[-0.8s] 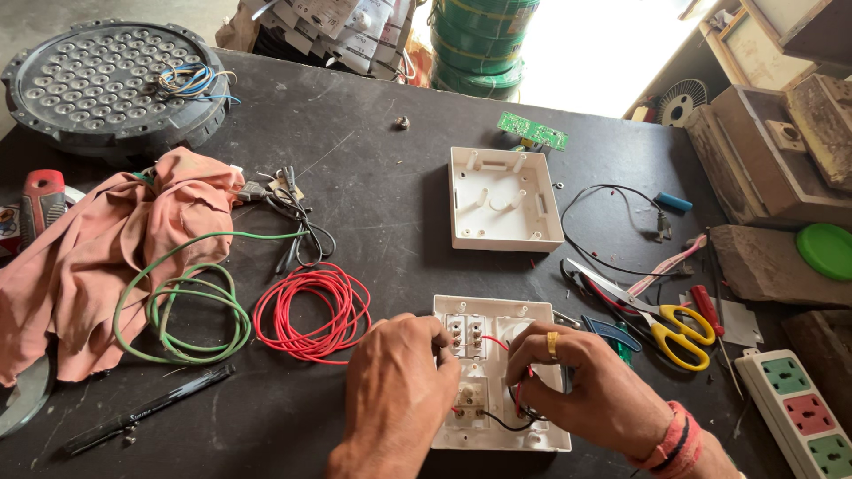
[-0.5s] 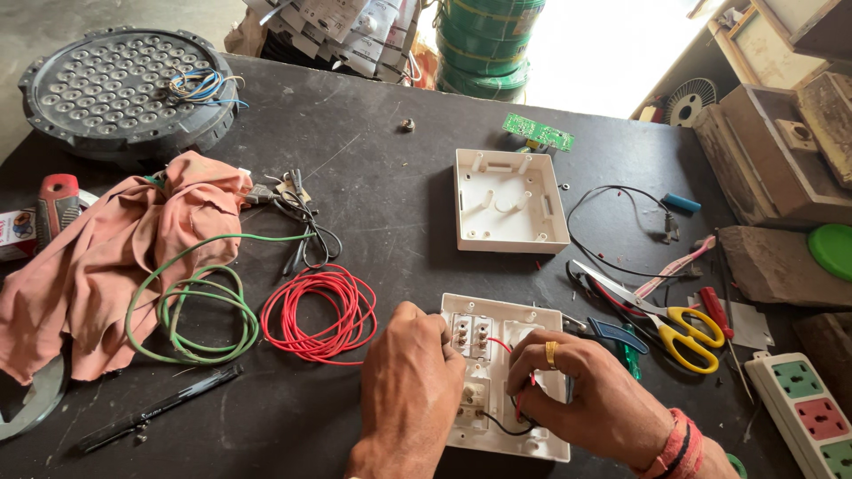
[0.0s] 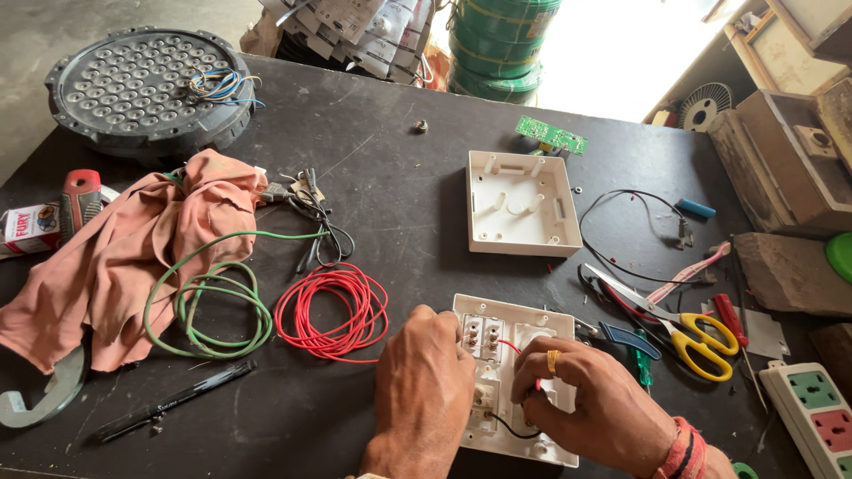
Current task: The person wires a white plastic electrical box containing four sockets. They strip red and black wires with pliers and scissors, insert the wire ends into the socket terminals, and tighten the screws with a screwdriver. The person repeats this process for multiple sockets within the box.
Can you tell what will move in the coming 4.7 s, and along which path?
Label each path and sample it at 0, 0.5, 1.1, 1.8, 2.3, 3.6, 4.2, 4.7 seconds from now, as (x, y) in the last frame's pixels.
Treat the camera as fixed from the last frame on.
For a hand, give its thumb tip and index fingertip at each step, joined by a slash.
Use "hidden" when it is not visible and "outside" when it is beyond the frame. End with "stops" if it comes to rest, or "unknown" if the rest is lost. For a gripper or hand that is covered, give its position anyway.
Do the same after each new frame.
white socket panel with terminals: (514, 381) (516, 375) (518, 372) (516, 377) (513, 375) (510, 373) (521, 372) (541, 377)
short red wire: (538, 385) (502, 350) (504, 349) (500, 357) (504, 370) (503, 369) (514, 367) (535, 373)
red-handled screwdriver: (740, 341) (740, 341) (740, 341) (740, 341) (740, 341) (740, 341) (740, 341) (835, 277)
left hand: (453, 341)/(450, 340) (470, 343)/(465, 329) (480, 341)/(474, 341) (462, 341)/(461, 340) (474, 343)/(464, 323) (468, 346)/(460, 330) (482, 346)/(473, 328) (479, 337)/(478, 338)
right hand: (531, 408)/(526, 398) (495, 358)/(494, 321) (496, 350)/(502, 330) (508, 387)/(503, 361) (620, 325)/(618, 303) (706, 359)/(723, 366) (778, 361)/(797, 351) (792, 292)/(811, 276)

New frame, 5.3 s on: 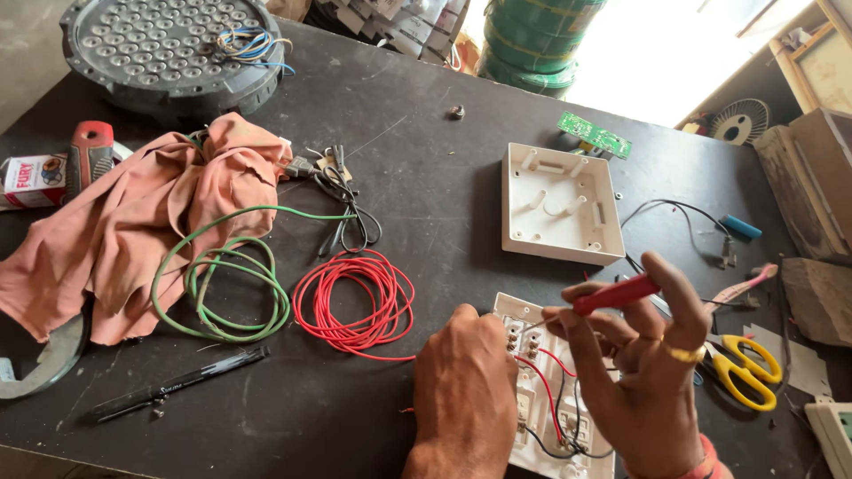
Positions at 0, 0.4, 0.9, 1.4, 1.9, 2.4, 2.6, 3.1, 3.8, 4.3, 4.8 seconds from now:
red-handled screwdriver: (588, 303) (550, 315) (551, 314) (542, 311) (537, 313) (536, 317) (538, 310) (544, 319) (553, 321) stops
left hand: (508, 354)/(495, 348) (497, 344)/(491, 344) (499, 348)/(492, 347) (511, 349)/(492, 341) (513, 349)/(491, 341) (512, 353)/(491, 342) (511, 349)/(491, 344) (510, 352)/(493, 342) (507, 355)/(494, 339) (500, 343)/(496, 336) (492, 343)/(494, 334)
right hand: (574, 329)/(653, 264) (551, 342)/(605, 289) (542, 338)/(598, 287) (553, 327)/(573, 287) (568, 322)/(576, 273) (568, 324)/(573, 282) (582, 319)/(577, 271) (568, 321)/(575, 278) (570, 323)/(566, 269) (570, 326)/(569, 276) (564, 326)/(564, 273)

